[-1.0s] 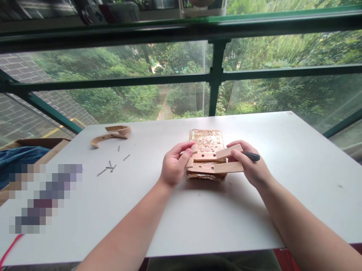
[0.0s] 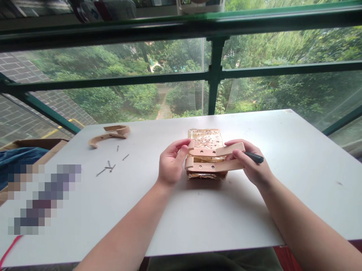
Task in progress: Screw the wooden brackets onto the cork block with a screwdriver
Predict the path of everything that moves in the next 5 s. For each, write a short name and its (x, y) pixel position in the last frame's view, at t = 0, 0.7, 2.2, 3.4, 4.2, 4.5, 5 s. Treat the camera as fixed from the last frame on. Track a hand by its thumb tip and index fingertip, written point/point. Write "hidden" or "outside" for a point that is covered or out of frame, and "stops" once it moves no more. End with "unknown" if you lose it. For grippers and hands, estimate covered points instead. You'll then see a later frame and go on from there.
black-handled screwdriver: (253, 157) (249, 155) (253, 151) (251, 153) (251, 151) (250, 151) (253, 149)
left hand: (187, 146)/(188, 141) (189, 147)/(192, 143) (192, 156)/(201, 146) (192, 153)/(199, 147) (189, 152)/(196, 143) (188, 153)/(196, 145) (191, 149)/(195, 141)
right hand: (232, 150)/(227, 145) (231, 151)/(226, 149) (234, 146)/(229, 144) (232, 149)/(228, 148) (234, 146)/(228, 144) (234, 145)/(228, 145) (234, 142)/(228, 138)

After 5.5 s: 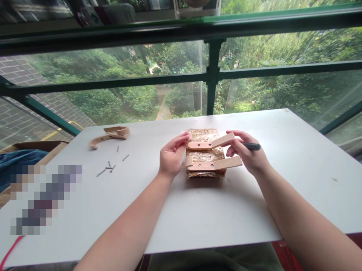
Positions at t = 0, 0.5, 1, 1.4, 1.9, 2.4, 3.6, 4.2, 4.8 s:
black-handled screwdriver: (250, 146) (248, 149) (247, 150) (247, 150) (248, 150) (256, 143) (262, 144) stops
curved wooden bracket: (210, 145) (211, 151) stops
left hand: (188, 143)/(189, 138) (188, 149)/(191, 144) (187, 151)/(191, 149) (188, 152)/(191, 149) (187, 150)/(190, 146) (168, 144)/(167, 137) (126, 168)/(123, 169) (202, 142)/(201, 139) (199, 151)/(203, 150)
right hand: (232, 139)/(227, 133) (230, 144)/(226, 142) (230, 147)/(225, 144) (229, 146)/(224, 145) (231, 146)/(225, 139) (257, 130)/(245, 133) (261, 133)/(251, 137) stops

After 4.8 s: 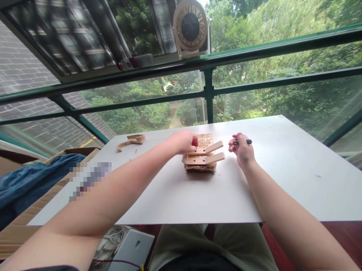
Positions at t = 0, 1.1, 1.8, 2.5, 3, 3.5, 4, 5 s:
black-handled screwdriver: (242, 143) hidden (241, 143) (240, 143) (240, 143) (239, 143) (239, 144) (249, 137)
left hand: (193, 149)/(197, 149) (192, 151)/(194, 152) (191, 150)/(190, 152) (192, 152)/(191, 153) (190, 153)/(192, 153) (192, 153)/(190, 153) (193, 152)/(191, 153) (182, 150)/(184, 140)

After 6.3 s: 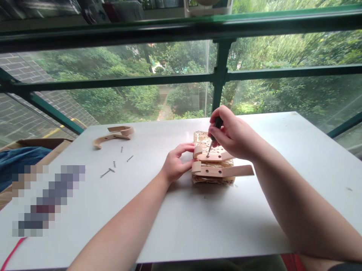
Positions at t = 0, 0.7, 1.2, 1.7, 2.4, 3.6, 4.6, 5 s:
black-handled screwdriver: (214, 133) (213, 135) (212, 139) (218, 140) (214, 140) stops
right hand: (211, 130)/(213, 126) (219, 135)/(210, 128) (211, 139)/(217, 135) (216, 139)/(214, 135) (210, 138)/(212, 138) (207, 139)/(205, 135) (211, 135)/(214, 135) (213, 142)/(210, 140)

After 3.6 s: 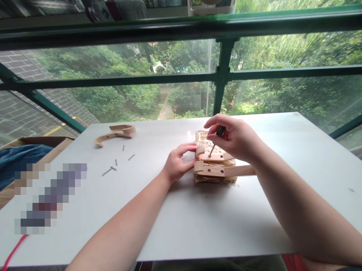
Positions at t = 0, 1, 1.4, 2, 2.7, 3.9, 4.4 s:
right hand: (210, 138)/(209, 134) (214, 134)/(217, 134) (216, 141)/(213, 139) (216, 139)/(221, 135) (212, 140)/(207, 136) (219, 143)/(214, 141) (216, 142)/(217, 135)

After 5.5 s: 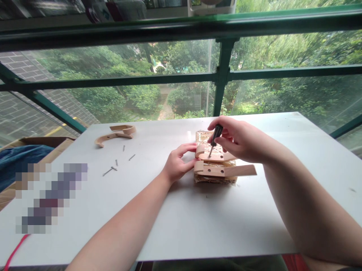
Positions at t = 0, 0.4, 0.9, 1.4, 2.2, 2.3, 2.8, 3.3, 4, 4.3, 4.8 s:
right hand: (219, 141)/(211, 133) (214, 142)/(219, 140) (225, 146)/(212, 142) (214, 143)/(218, 140) (224, 143)/(210, 137) (223, 143)/(208, 135) (215, 144)/(226, 141) (214, 142)/(212, 141) (219, 144)/(212, 141) (221, 142)/(211, 136) (211, 146)/(216, 144)

